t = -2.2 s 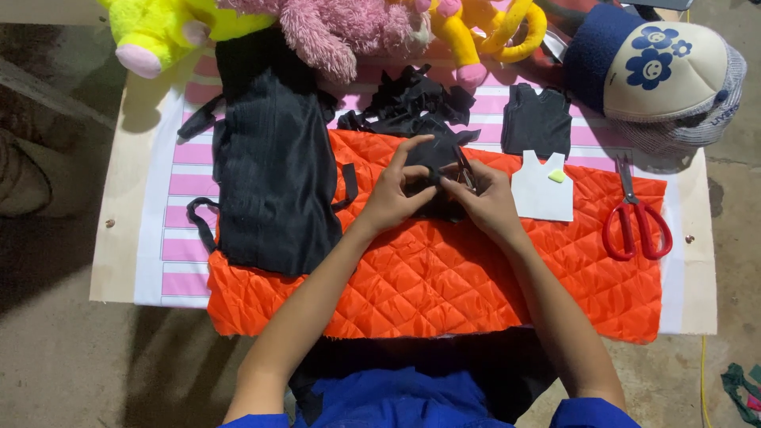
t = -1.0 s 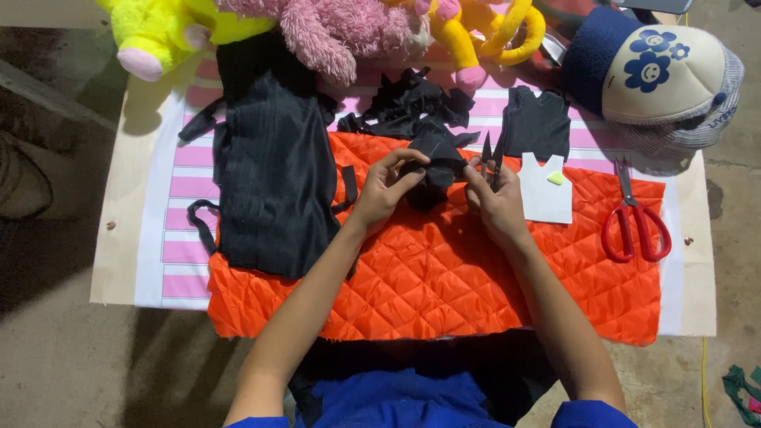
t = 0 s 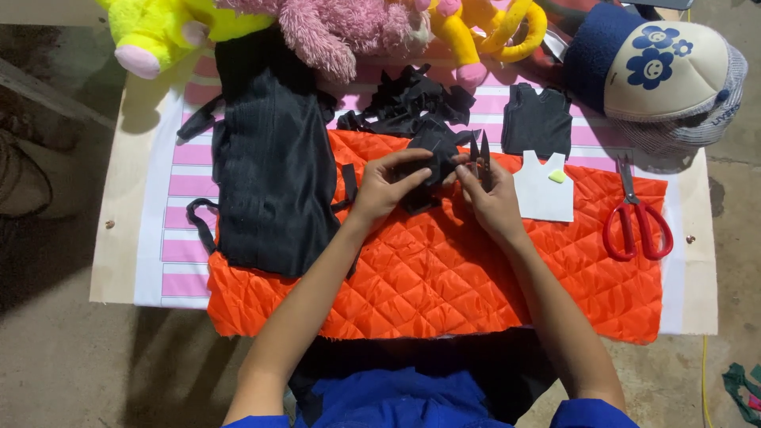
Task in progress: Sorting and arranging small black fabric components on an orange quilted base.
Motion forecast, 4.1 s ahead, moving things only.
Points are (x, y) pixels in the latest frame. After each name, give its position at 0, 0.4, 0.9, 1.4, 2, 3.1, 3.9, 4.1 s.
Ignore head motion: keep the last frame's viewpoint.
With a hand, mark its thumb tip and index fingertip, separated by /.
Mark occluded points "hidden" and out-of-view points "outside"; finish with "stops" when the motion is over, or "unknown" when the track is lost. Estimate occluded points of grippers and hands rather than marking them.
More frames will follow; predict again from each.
black thread snips: (480, 160) (447, 180) stops
right hand: (458, 168)/(452, 164) (449, 170)/(450, 208) (453, 179)/(456, 216) (456, 189)/(440, 192) (458, 190)/(443, 185) stops

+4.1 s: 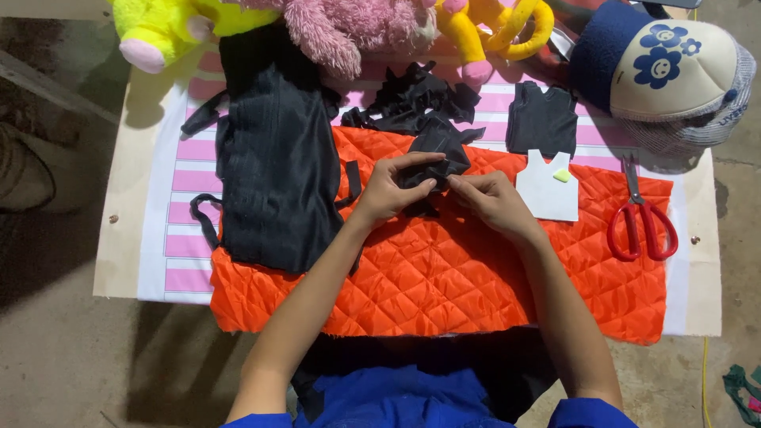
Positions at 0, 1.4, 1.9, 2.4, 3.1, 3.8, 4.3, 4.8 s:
left hand: (436, 187)/(441, 157) (437, 180)/(439, 152) (441, 188)/(440, 155) (440, 189)/(440, 155) (445, 189)/(442, 152) (447, 190)/(442, 151) (438, 177)/(435, 138) (432, 175)/(429, 133)

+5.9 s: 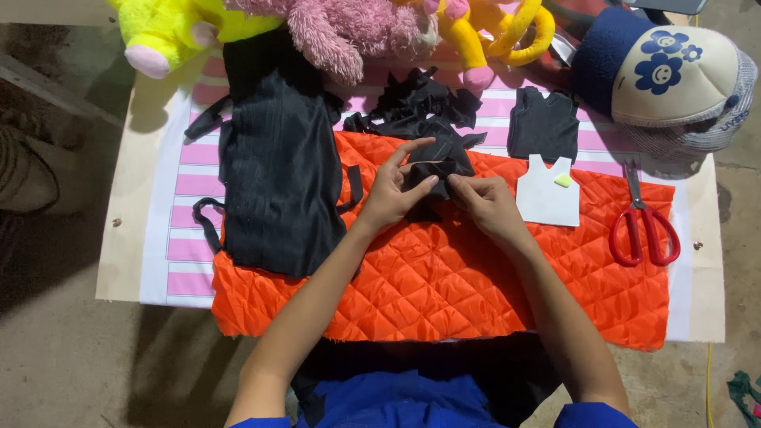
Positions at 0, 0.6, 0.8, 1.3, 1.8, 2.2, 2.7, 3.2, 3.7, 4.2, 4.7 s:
black thread snips: (448, 178) (449, 179) (452, 178) (451, 178) (449, 177) (450, 176) (449, 176) (462, 171) (485, 162) (497, 156) (496, 159)
left hand: (435, 183)/(430, 139) (437, 186)/(431, 140) (435, 182)/(428, 137) (433, 183)/(423, 137) (436, 184)/(428, 136) (438, 187)/(430, 138) (438, 188)/(431, 137) (429, 177)/(421, 133) (435, 182)/(419, 132) (433, 187)/(423, 136) (409, 157)/(411, 124)
right hand: (458, 182)/(445, 181) (456, 184)/(442, 183) (461, 184)/(448, 182) (459, 182)/(445, 195) (459, 183)/(445, 190) (459, 183)/(445, 186) (458, 181)/(444, 184) (467, 167)/(450, 172) (463, 169)/(462, 174) (473, 170)/(474, 165) (469, 169)/(470, 152)

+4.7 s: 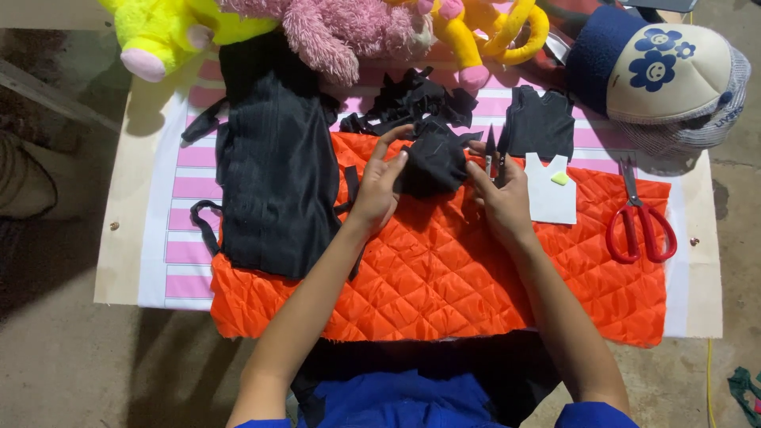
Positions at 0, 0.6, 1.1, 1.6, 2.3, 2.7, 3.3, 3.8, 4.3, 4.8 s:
black thread snips: (495, 157) (485, 163) (483, 163) (481, 161) (450, 180) (442, 182) (442, 186) stops
left hand: (408, 156)/(409, 123) (438, 185)/(422, 129) (437, 189)/(445, 167) (434, 185)/(443, 178) (438, 184)/(435, 153) (433, 189)/(435, 157) (432, 190)/(436, 155) (432, 191)/(435, 154) (435, 194)/(440, 158) (438, 197)/(443, 159)
right hand: (468, 167)/(469, 150) (458, 174)/(462, 171) (461, 174)/(460, 175) (461, 172)/(456, 175) (460, 175)/(470, 215) (455, 182)/(462, 219) (453, 188)/(440, 206) stops

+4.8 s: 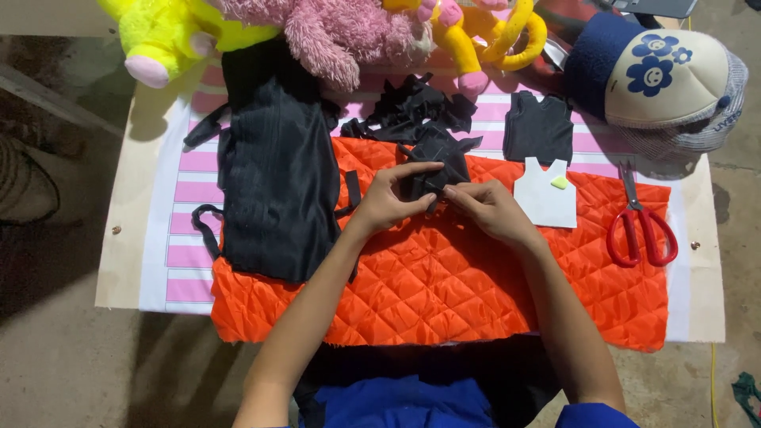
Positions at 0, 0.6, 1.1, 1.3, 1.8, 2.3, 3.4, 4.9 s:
black thread snips: (444, 191) (443, 190) (454, 182) (465, 175) (477, 170) (465, 171) (452, 190) (450, 189)
left hand: (436, 201)/(441, 164) (436, 199)/(440, 160) (422, 176)/(409, 131) (431, 191)/(420, 136) (432, 186)/(430, 153) (432, 182)/(427, 153) (435, 189)/(434, 157) (435, 190)/(436, 155)
right hand: (449, 195)/(440, 213) (452, 191)/(440, 208) (463, 186)/(448, 193) (465, 169)/(465, 206) (456, 179)/(458, 190) (476, 164)/(459, 195) (456, 190)/(449, 215) (459, 194)/(444, 195)

